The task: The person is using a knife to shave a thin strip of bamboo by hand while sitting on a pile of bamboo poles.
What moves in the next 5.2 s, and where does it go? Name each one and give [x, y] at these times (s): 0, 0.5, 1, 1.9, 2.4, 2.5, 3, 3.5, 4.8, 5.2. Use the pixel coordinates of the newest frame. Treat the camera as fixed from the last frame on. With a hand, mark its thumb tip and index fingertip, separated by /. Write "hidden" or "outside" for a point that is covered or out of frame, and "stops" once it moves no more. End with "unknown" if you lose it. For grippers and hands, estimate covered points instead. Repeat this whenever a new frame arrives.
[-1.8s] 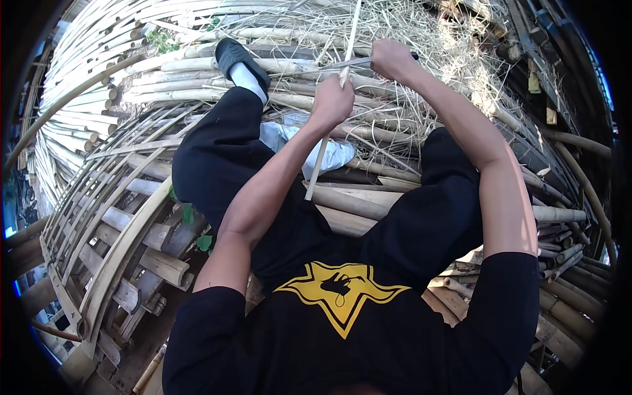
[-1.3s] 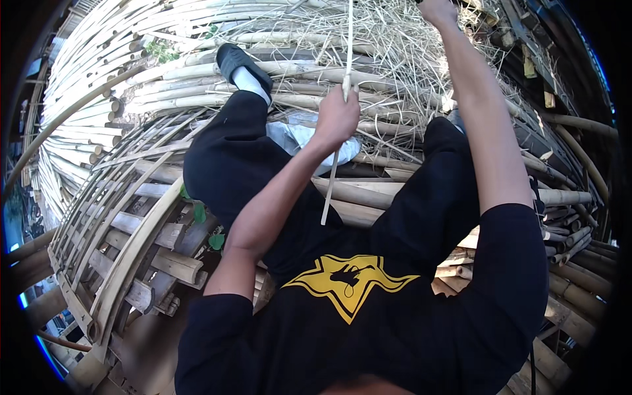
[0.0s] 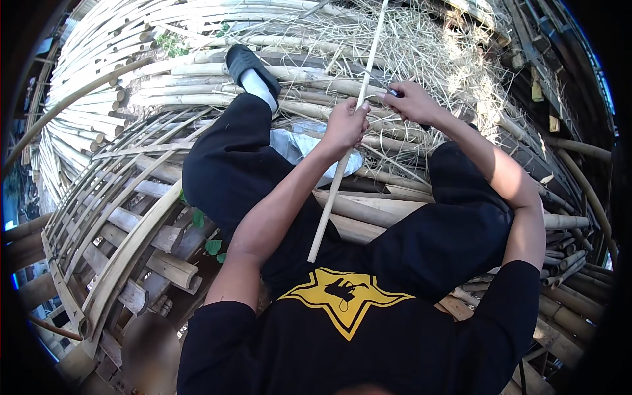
thin bamboo strip: [361, 99] [372, 99] [369, 101] [387, 131] [370, 107] [372, 106] [357, 94] [364, 102] [376, 108] [364, 106]
knife with dark handle: [383, 86] [388, 98] [374, 107] [428, 70] [377, 111] [376, 112] [385, 64] [427, 64] [380, 113] [391, 71]
left hand: [371, 106]/[372, 112] [375, 114]/[378, 117] [381, 123]/[374, 130] [385, 138]/[376, 151] [374, 116]/[368, 128] [373, 117]/[369, 126] [365, 103]/[359, 117] [370, 108]/[372, 120] [388, 120]/[378, 125] [379, 107]/[375, 120]
right hand: [379, 92]/[390, 105] [391, 112]/[400, 114] [393, 114]/[403, 114] [432, 82]/[438, 85] [396, 120]/[404, 121] [394, 121]/[402, 121] [413, 68]/[419, 69] [416, 66]/[421, 87] [390, 122]/[400, 120] [406, 76]/[413, 79]

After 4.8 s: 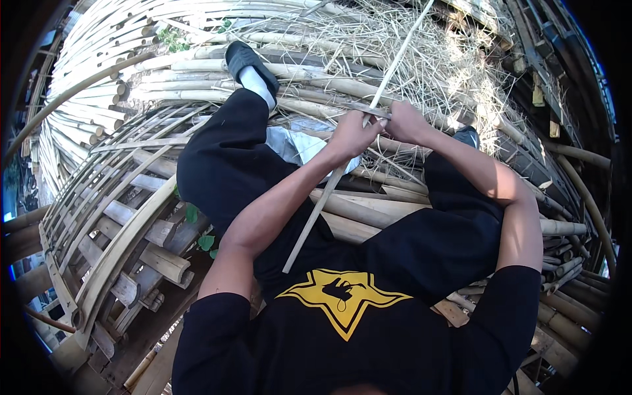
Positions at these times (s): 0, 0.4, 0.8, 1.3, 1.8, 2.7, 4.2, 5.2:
thin bamboo strip: [372, 107] [360, 105] [372, 104] [374, 107] [371, 106] [377, 116] [368, 106] [358, 104]
knife with dark handle: [376, 113] [390, 70] [423, 70] [407, 72] [381, 101] [411, 73] [408, 77] [377, 102]
left hand: [384, 119]/[374, 124] [375, 106]/[371, 119] [373, 114]/[376, 125] [373, 113]/[376, 124] [373, 105]/[374, 116] [378, 115]/[378, 125] [372, 107]/[373, 118] [363, 110]/[357, 125]
right hand: [387, 121]/[397, 120] [404, 76]/[411, 79] [412, 73]/[417, 89] [394, 77]/[398, 91] [390, 108]/[401, 109] [425, 85]/[431, 87] [401, 84]/[409, 96] [384, 107]/[396, 113]

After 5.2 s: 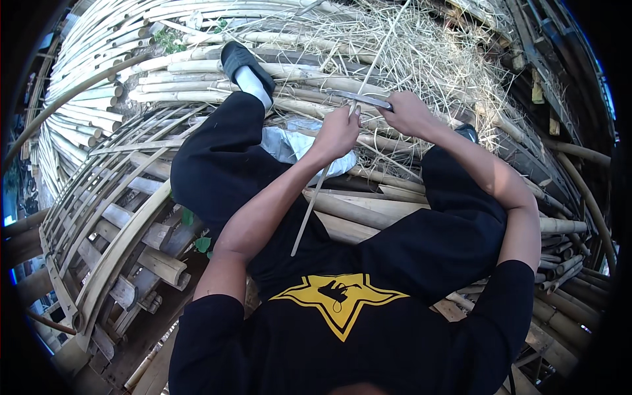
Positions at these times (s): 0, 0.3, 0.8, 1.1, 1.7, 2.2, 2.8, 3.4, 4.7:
thin bamboo strip: [354, 104] [362, 106] [367, 117] [355, 111] [356, 102] [367, 121] [359, 114] [365, 122] [359, 112]
knife with dark handle: [374, 102] [375, 100] [446, 51] [394, 71] [365, 105] [440, 59] [378, 111] [504, 55] [401, 88]
left hand: [359, 110]/[353, 125] [364, 112]/[357, 125] [370, 125]/[359, 137] [360, 117]/[356, 134] [355, 112]/[349, 124] [361, 130]/[353, 137] [361, 120]/[353, 133] [366, 132]/[355, 145] [357, 125]/[346, 139]
right hand: [381, 107]/[393, 112] [386, 100]/[397, 100] [451, 63]/[457, 66] [397, 84]/[406, 87] [381, 112]/[387, 112] [442, 68]/[448, 81] [389, 115]/[395, 116] [503, 66]/[502, 76] [416, 95]/[420, 101]

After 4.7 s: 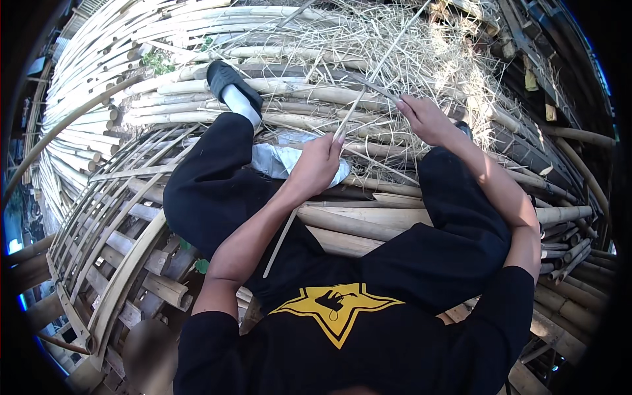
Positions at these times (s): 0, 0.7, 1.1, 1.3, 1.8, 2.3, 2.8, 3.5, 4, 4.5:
thin bamboo strip: [344, 124] [346, 129] [354, 132] [343, 133] [342, 128] [354, 130] [349, 126] [348, 121] [350, 125] [369, 133]
knife with dark handle: [386, 94] [392, 88] [449, 54] [425, 70] [372, 113] [471, 45] [384, 98] [425, 57] [411, 75] [500, 48]
left hand: [342, 139]/[333, 153] [346, 144]/[336, 158] [352, 143]/[341, 156] [342, 146]/[334, 158] [340, 142]/[332, 154] [350, 149]/[339, 160] [343, 145]/[332, 160] [345, 144]/[334, 165] [345, 147]/[334, 169] [354, 158]/[340, 179]
right hand: [402, 100]/[408, 105] [406, 99]/[413, 104] [453, 68]/[458, 73] [426, 78]/[430, 91] [391, 123]/[396, 119] [474, 57]/[472, 69] [408, 100]/[415, 101] [444, 79]/[448, 80] [427, 87]/[431, 94] [499, 57]/[497, 69]

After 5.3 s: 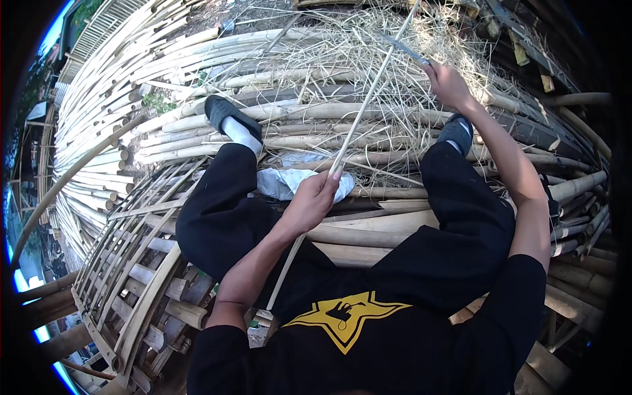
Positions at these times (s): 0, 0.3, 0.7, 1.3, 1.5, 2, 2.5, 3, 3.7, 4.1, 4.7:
knife with dark handle: [416, 56] [371, 100] [372, 107] [418, 63] [396, 71] [415, 53] [449, 34] [416, 56] [415, 51] [370, 121] [377, 101]
right hand: [418, 78]/[425, 79] [400, 87]/[410, 89] [399, 95]/[408, 93] [425, 71]/[425, 90] [403, 83]/[408, 96] [423, 62]/[431, 69] [448, 48]/[450, 60] [426, 65]/[432, 73] [419, 71]/[427, 75] [395, 103]/[403, 100] [396, 107]/[402, 103]

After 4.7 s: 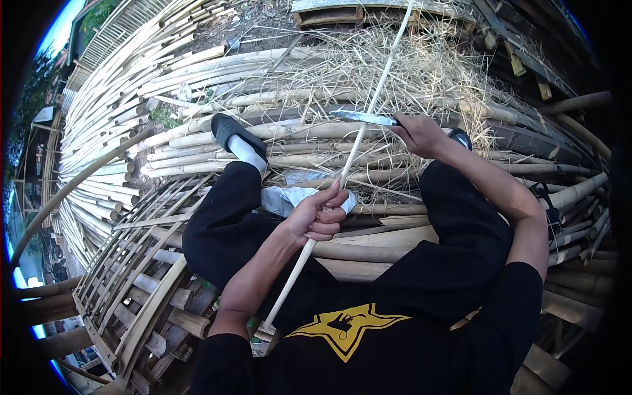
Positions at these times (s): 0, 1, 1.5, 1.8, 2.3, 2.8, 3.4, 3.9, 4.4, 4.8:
knife with dark handle: [377, 119] [416, 69] [393, 102] [385, 103] [437, 77] [425, 66] [415, 75] [439, 61] [395, 101] [440, 69]
left hand: [334, 182]/[327, 206] [339, 187]/[332, 211] [338, 191]/[331, 214] [338, 184]/[330, 208] [336, 183]/[330, 207] [346, 193]/[340, 216] [345, 194]/[339, 219] [345, 193]/[338, 217] stops
right hand: [396, 125]/[402, 121] [424, 83]/[430, 89] [411, 105]/[418, 105] [404, 111]/[412, 108] [449, 92]/[454, 101] [432, 72]/[438, 84] [427, 86]/[434, 93] [443, 77]/[446, 88] [404, 110]/[414, 118] [446, 80]/[451, 94]

